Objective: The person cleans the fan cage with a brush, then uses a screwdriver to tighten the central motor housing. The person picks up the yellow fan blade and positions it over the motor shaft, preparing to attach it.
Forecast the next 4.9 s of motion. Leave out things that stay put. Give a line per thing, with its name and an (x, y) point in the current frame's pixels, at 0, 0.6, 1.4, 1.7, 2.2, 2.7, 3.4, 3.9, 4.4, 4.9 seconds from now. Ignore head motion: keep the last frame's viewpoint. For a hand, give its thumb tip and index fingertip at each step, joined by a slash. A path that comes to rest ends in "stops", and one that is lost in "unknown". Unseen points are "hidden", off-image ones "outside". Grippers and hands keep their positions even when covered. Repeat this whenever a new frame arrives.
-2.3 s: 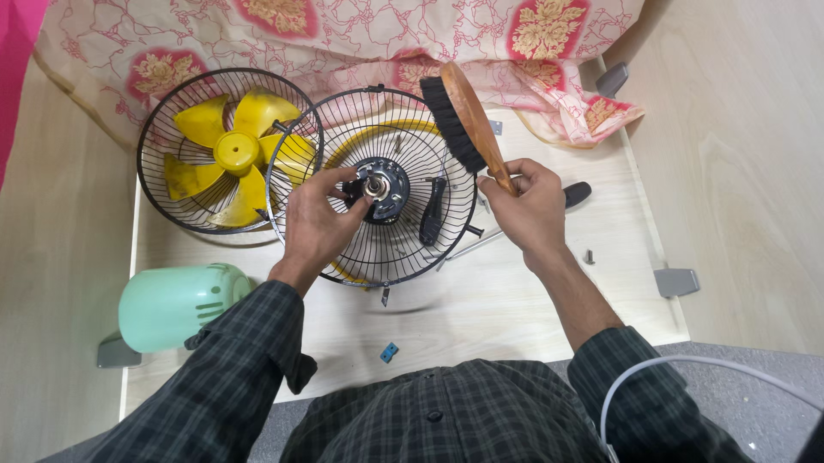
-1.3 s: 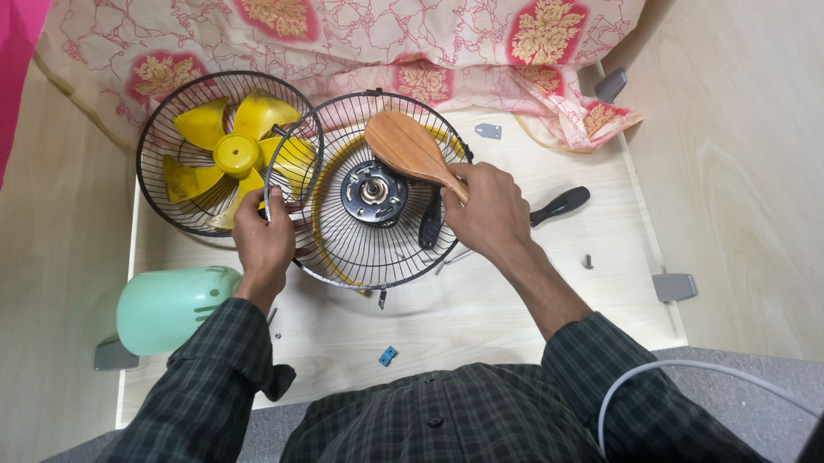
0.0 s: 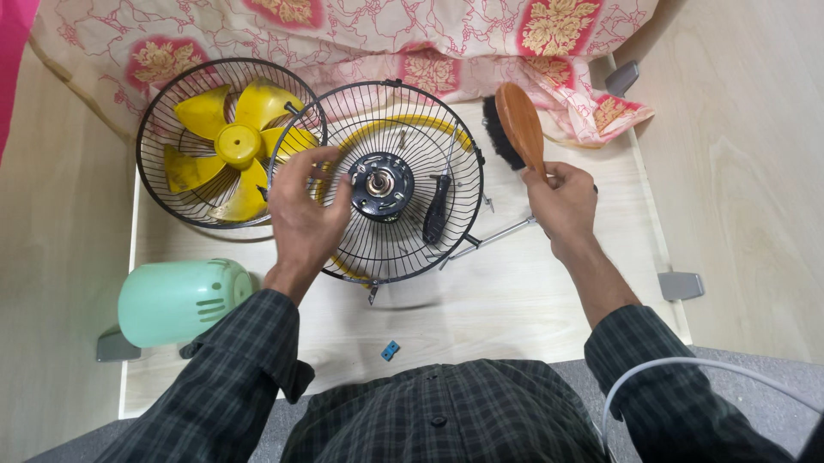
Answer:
wooden brush with black bristles: (520, 134) (411, 139) (421, 133) (428, 139) (501, 155) (519, 104) (541, 55) (541, 31) (536, 16) (517, 64)
black wire fan cage with ring hub: (379, 184) (379, 183) (381, 186) (376, 183) (382, 185) (374, 141) (400, 82) (387, 26) (383, 10) (380, 92)
left hand: (349, 184)/(331, 154) (395, 198)/(379, 173) (396, 201)/(382, 184) (391, 193)/(377, 175) (310, 183)/(266, 157) (249, 168)/(197, 80) (331, 78)/outside outside outside (296, 67)/(296, 101)
right hand: (526, 173)/(532, 171) (443, 180)/(449, 157) (441, 170)/(454, 149) (453, 168)/(462, 154) (465, 195)/(489, 191) (495, 161)/(493, 156) (536, 73)/(504, 86) (539, 13)/(487, 60) (521, 9)/(498, 57) (484, 67)/(493, 112)

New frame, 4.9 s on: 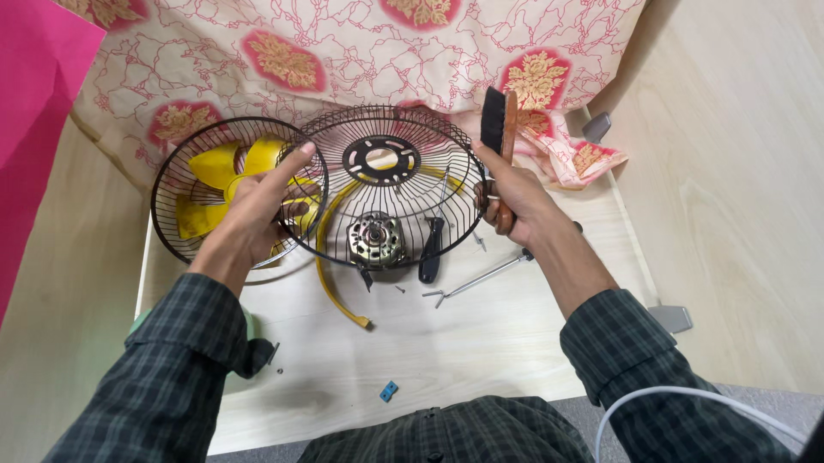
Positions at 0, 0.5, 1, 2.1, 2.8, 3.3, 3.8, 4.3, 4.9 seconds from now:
wooden brush with black bristles: (502, 141) (494, 160) (494, 161) (416, 170) (435, 177) (457, 141) (439, 165) (465, 136) (437, 163)
black wire fan cage with ring hub: (381, 167) (386, 204) (393, 214) (378, 191) (360, 178) (390, 181) (366, 169) (386, 177) (359, 163)
left hand: (308, 151)/(307, 175) (316, 202)/(322, 215) (281, 201)/(325, 229) (260, 203)/(302, 216) (242, 195)/(288, 199) (268, 194)/(301, 223) (246, 187)/(294, 195) (266, 193)/(305, 210) (240, 188)/(283, 199)
right hand: (473, 145)/(483, 182) (454, 184)/(483, 203) (472, 181)/(485, 205) (425, 201)/(447, 194) (445, 212)/(463, 204) (461, 171)/(477, 169) (445, 202)/(472, 195) (470, 166)/(487, 164) (446, 197)/(468, 201)

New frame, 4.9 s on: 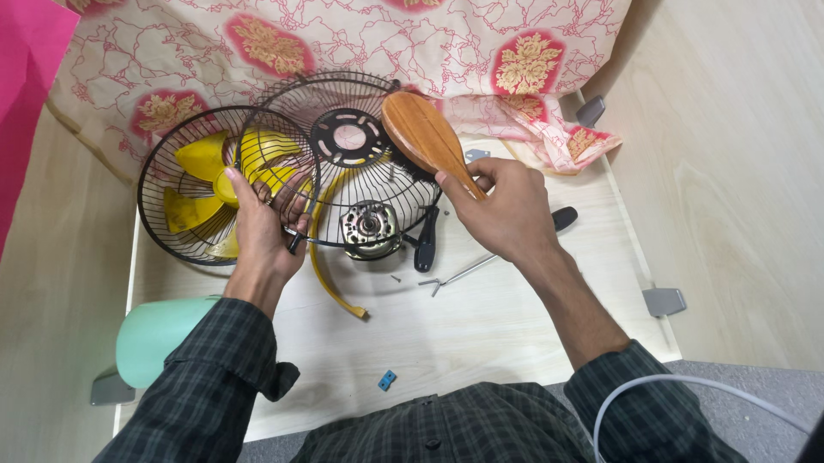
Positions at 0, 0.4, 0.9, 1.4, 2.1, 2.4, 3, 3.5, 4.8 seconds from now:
wooden brush with black bristles: (430, 143) (442, 128) (404, 133) (440, 126) (381, 147) (436, 110) (386, 149) (440, 111) (374, 140)
black wire fan cage with ring hub: (348, 144) (361, 151) (389, 166) (365, 142) (362, 152) (377, 143) (362, 154) (408, 166) (395, 168)
left hand: (222, 171)/(269, 183) (237, 176)/(283, 187) (273, 171)/(321, 186) (240, 161)/(280, 188) (240, 164)/(287, 171) (252, 164)/(292, 187) (240, 162)/(288, 170) (288, 177)/(339, 181) (275, 166)/(324, 177)
right hand: (440, 178)/(463, 182) (451, 160)/(468, 167) (413, 164)/(435, 159) (451, 159)/(469, 160) (400, 184)/(423, 173) (445, 147)/(468, 148) (411, 186)/(429, 178) (447, 144)/(469, 139) (394, 181)/(411, 166)

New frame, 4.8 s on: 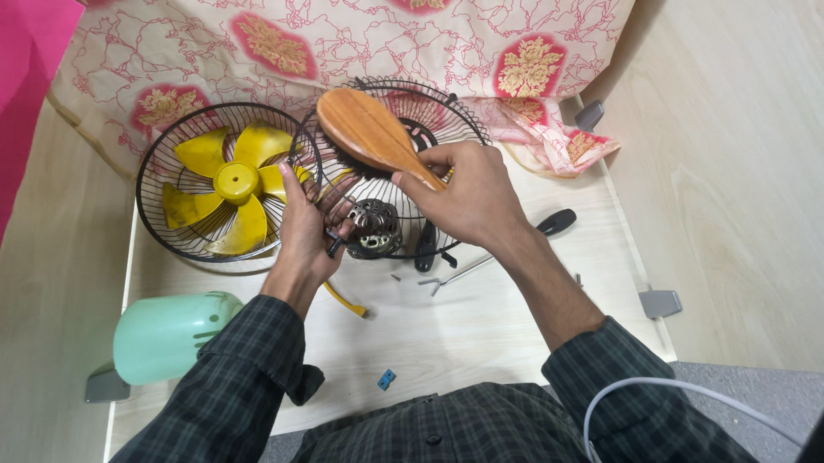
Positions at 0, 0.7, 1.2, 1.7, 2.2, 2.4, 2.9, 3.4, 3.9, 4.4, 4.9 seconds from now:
wooden brush with black bristles: (377, 139) (345, 145) (407, 142) (382, 151) (355, 187) (393, 184) (470, 156) (473, 162) (491, 127) (465, 111) (392, 112)
black wire fan cage with ring hub: (397, 167) (406, 161) (367, 147) (378, 154) (385, 144) (365, 135) (346, 135) (336, 129) (387, 159) (398, 178) (419, 197)
left hand: (277, 164)/(325, 176) (290, 164)/(337, 180) (247, 157)/(289, 181) (257, 159)/(301, 179) (266, 176)/(312, 186) (245, 164)/(290, 172) (231, 175)/(283, 177) (228, 176)/(269, 191) (269, 175)/(297, 204) (276, 177)/(302, 216) (300, 172)/(328, 210)
right hand: (397, 180)/(413, 165) (370, 189)/(386, 169) (431, 186)/(445, 177) (408, 194)/(427, 173) (391, 226)/(401, 192) (435, 225)/(437, 197) (488, 207)/(500, 164) (488, 206)/(497, 156) (501, 161)/(514, 115) (467, 111)/(450, 88) (387, 129)/(396, 92)

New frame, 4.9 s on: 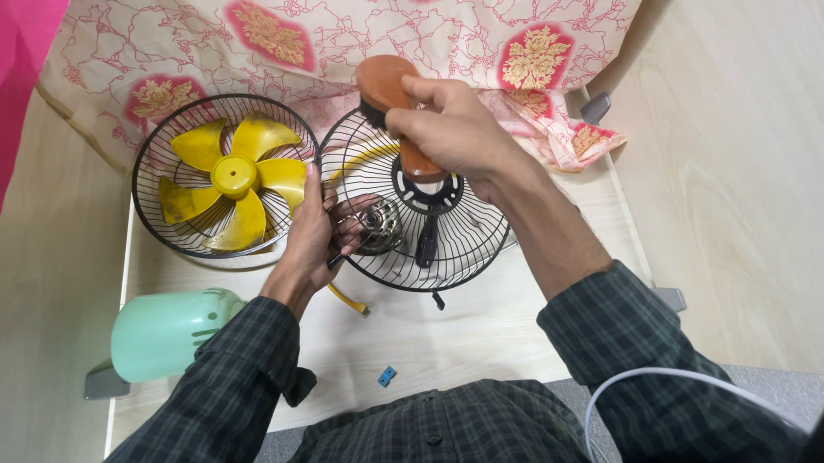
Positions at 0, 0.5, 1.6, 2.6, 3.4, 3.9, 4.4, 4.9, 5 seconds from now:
wooden brush with black bristles: (397, 103) (416, 181) (416, 168) (507, 179) stops
black wire fan cage with ring hub: (424, 190) (384, 149) (401, 158) (393, 189) (377, 203) (370, 218) (374, 226) (366, 175) (365, 169)
left hand: (304, 163)/(331, 202) (263, 165)/(294, 197) (281, 166)/(321, 185) (268, 192)/(312, 214) (253, 217)/(311, 222) (266, 216)/(298, 229) (303, 227)/(311, 242) (250, 200)/(278, 193) (252, 194)/(277, 193)
right hand: (391, 120)/(400, 83) (459, 234)/(407, 173) (439, 217)/(415, 157) (497, 202)/(523, 184) (456, 190)/(452, 185) (443, 206)/(442, 183) (442, 215)/(440, 196) (476, 161)/(455, 153) (472, 156)/(455, 152)

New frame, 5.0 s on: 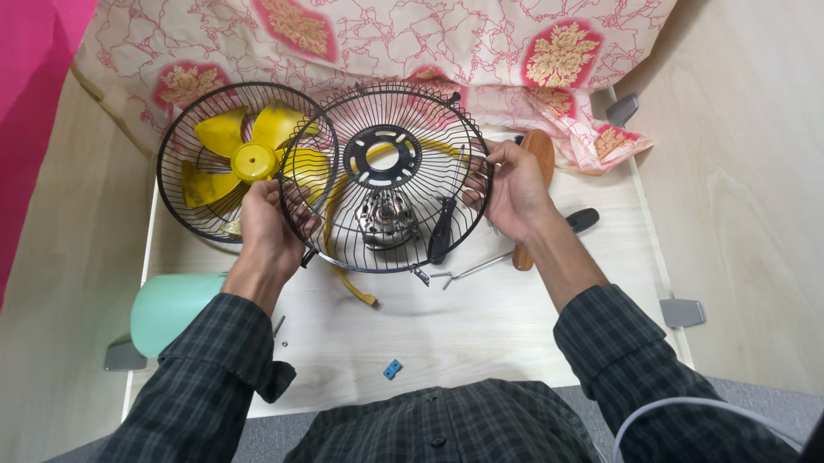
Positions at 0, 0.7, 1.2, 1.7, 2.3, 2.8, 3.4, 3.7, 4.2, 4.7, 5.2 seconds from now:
black wire fan cage with ring hub: (382, 162) (399, 142) (396, 104) (392, 76) (404, 166) (402, 209) (396, 217) (391, 215) (386, 214) (387, 218) (387, 222)
left hand: (270, 181)/(294, 182) (284, 160)/(306, 149) (262, 134)/(284, 123) (279, 98)/(291, 124) (298, 156)/(300, 186) (314, 199)/(311, 230) (344, 205)/(323, 189) (398, 232)/(385, 212) (398, 223)/(384, 206) (385, 219)/(383, 216) (383, 225)/(386, 215)
right hand: (491, 153)/(474, 148) (511, 145)/(490, 135) (527, 113)/(499, 94) (507, 52)/(503, 65) (499, 120)/(494, 138) (485, 175)/(482, 190) (474, 193)/(478, 197) (456, 224)/(448, 225) (450, 243)/(444, 234) (450, 257)/(452, 237) (446, 260)/(455, 226)

